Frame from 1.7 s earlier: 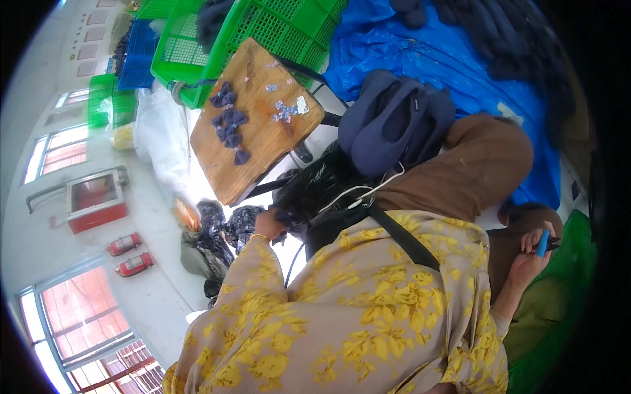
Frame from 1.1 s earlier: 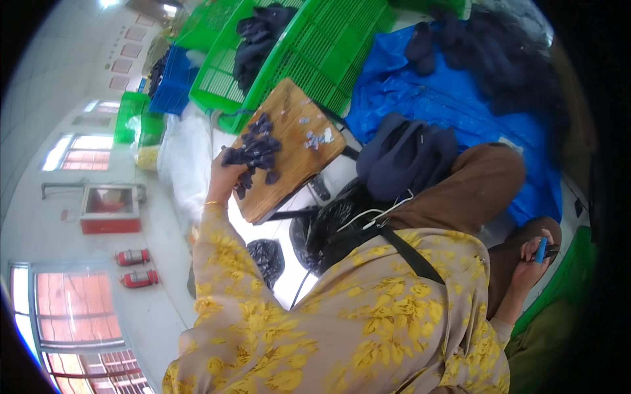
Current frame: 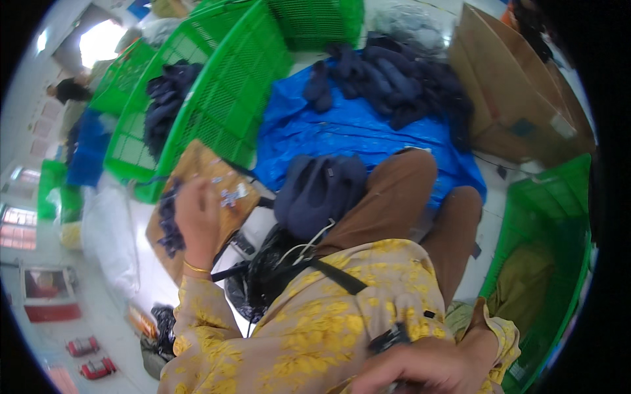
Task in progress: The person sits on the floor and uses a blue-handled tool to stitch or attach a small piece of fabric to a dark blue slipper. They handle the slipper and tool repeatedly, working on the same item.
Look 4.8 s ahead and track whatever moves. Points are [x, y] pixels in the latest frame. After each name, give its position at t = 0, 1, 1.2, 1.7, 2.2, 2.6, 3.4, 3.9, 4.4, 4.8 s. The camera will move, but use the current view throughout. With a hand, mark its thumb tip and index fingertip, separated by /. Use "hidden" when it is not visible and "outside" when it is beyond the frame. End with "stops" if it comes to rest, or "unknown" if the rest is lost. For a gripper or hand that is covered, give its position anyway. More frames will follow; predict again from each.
dark blue slipper: [315, 197] [391, 174] [419, 216] [418, 221] stops
small navy fabric bow: hidden hidden hidden hidden hidden hidden [450, 247] [439, 248] [422, 270] [415, 274]
black thread snips: [390, 340] [528, 325] [534, 323] [479, 269] [490, 259] [491, 263] [467, 277] [455, 278] [454, 288] [448, 294]
sewing needle with thread: hidden hidden hidden hidden hidden hidden hidden hidden [443, 278] [423, 280]
left hand: [212, 189]/[208, 183] [394, 193]/[384, 181] [433, 233]/[434, 221] [266, 195]/[266, 190] [200, 206]/[199, 207] [172, 182]/[169, 178] [449, 235]/[453, 233] [439, 248]/[442, 241] [418, 269]/[427, 262] [413, 274]/[420, 269]

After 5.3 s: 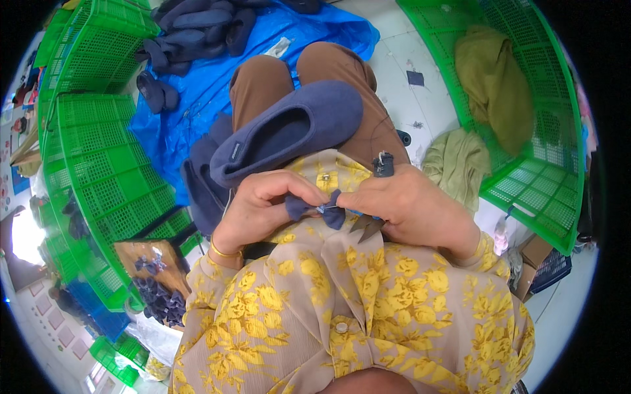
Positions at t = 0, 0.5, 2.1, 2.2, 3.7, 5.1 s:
small navy fabric bow: [317, 209] [320, 208] [324, 210] [324, 210] [322, 186] [294, 167]
black thread snips: [383, 182] [378, 189] [376, 191] [375, 191] [372, 160] hidden
left hand: [315, 207]/[315, 203] [315, 204]/[322, 199] [322, 213]/[326, 200] [323, 213]/[326, 199] [314, 185]/[315, 181] [283, 169]/[290, 164]
right hand: [377, 212]/[346, 202] [376, 208]/[341, 198] [382, 213]/[337, 203] [383, 213]/[338, 203] [348, 182]/[340, 161] unknown

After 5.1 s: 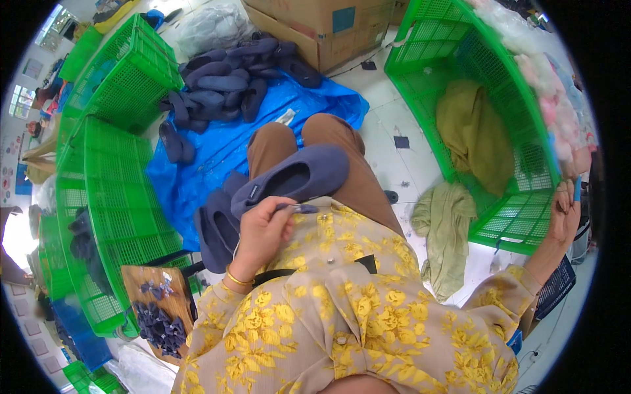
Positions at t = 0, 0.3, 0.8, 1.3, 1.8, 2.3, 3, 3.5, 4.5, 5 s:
dark blue slipper: [291, 179] [291, 179] [294, 173] [298, 183] [300, 181] [304, 179] stops
small navy fabric bow: [298, 208] [327, 203] [336, 184] [327, 178] [326, 177] [325, 181] [322, 183] [322, 184] [321, 188] [323, 189]
black thread snips: [570, 195] [506, 182] [367, 186] [356, 175] [355, 179] [355, 183] [359, 189] [351, 191] stops
left hand: [289, 209]/[295, 206] [317, 197]/[320, 203] [298, 176]/[297, 180] [313, 181]/[317, 182] [321, 177]/[321, 184] [323, 177]/[318, 185] [319, 183]/[324, 176] [319, 185]/[324, 179] [316, 189]/[323, 182] [320, 191]/[326, 185]
right hand: [576, 185]/[574, 185] [491, 171]/[493, 161] [349, 191]/[348, 181] [336, 176]/[334, 178] [332, 181]/[334, 181] [334, 189]/[335, 183] [345, 200]/[336, 186] [343, 202]/[336, 186] [334, 200]/[335, 189] [335, 197]/[337, 187]

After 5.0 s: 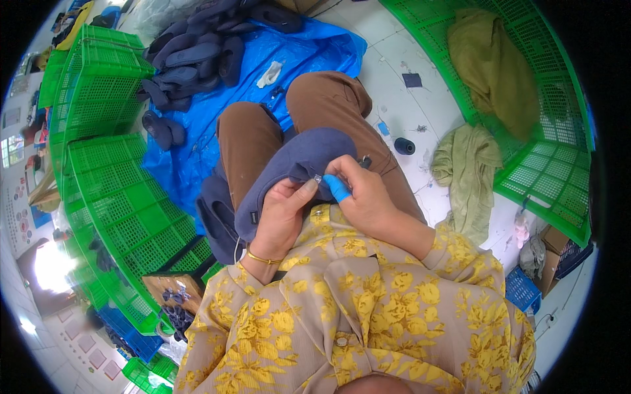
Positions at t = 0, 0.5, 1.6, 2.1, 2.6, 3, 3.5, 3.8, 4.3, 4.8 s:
small navy fabric bow: [315, 178] [312, 177] [318, 183] [318, 185] [323, 189] [319, 192] [318, 192] [320, 192] [320, 189] [327, 184]
black thread snips: [353, 172] [354, 178] [351, 167] [543, 78] [451, 133] [368, 177] [368, 185] [364, 183] [356, 176] [353, 164]
left hand: [312, 183]/[319, 171] [307, 180]/[315, 168] [318, 185]/[326, 177] [317, 186]/[326, 178] [323, 190]/[331, 183] [315, 196]/[325, 182] [314, 196]/[323, 181] [316, 196]/[326, 182] [323, 195]/[317, 203] [318, 188]/[318, 195]
right hand: [332, 184]/[333, 171] [341, 195]/[329, 174] [341, 145]/[338, 136] [528, 67]/[513, 46] unknown

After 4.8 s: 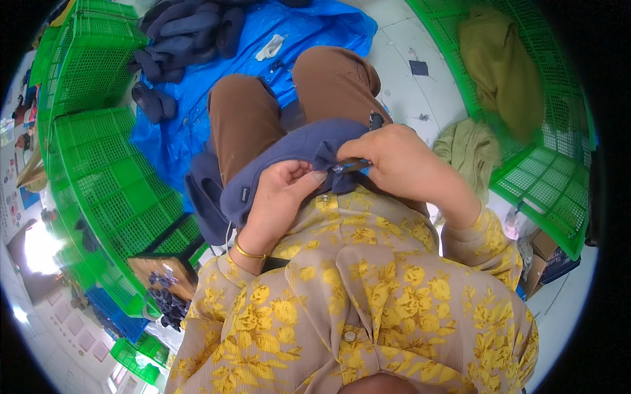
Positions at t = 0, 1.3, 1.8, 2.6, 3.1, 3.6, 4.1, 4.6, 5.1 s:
dark blue slipper: [292, 163] [278, 164] [271, 174] [217, 148] [236, 144] [245, 140] [250, 137] [257, 136] [258, 136]
small navy fabric bow: [333, 167] [327, 162] hidden hidden [250, 197] [262, 202] [263, 201] [266, 197] [269, 201]
black thread snips: [363, 148] [356, 137] [328, 131] [315, 146] [308, 156] [299, 179] [296, 171] [299, 172] [303, 180]
left hand: [324, 171]/[322, 178] [320, 164]/[328, 158] [321, 171]/[329, 160] [241, 195]/[231, 184] [259, 205]/[243, 187] [260, 206]/[253, 198] [262, 203]/[255, 196] [266, 200]/[260, 193] [267, 205]/[261, 198]
right hand: [368, 164]/[345, 158] [342, 156]/[322, 122] [323, 170]/[306, 165] unknown

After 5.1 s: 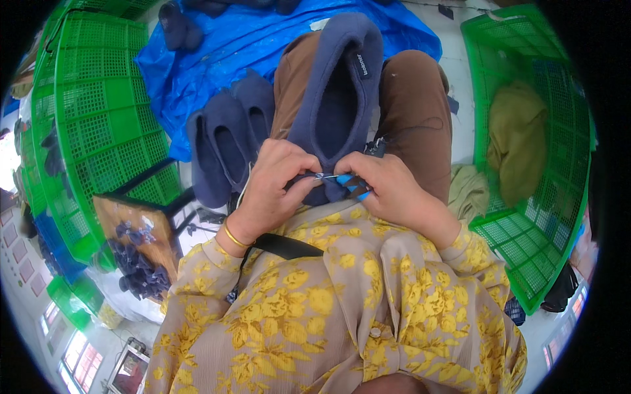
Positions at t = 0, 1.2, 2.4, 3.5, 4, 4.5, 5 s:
black thread snips: [365, 169] [359, 156] [381, 170] [366, 154] [346, 147] [416, 127] [372, 174]
sewing needle with thread: [330, 176] hidden [338, 165] [327, 163] [330, 166] [332, 169] [334, 172]
right hand: [357, 186]/[342, 171] [345, 183]/[330, 177] [364, 187]/[352, 174] [356, 168]/[335, 159] [336, 165]/[318, 153] [385, 121]/[378, 120] [363, 191]/[344, 172]

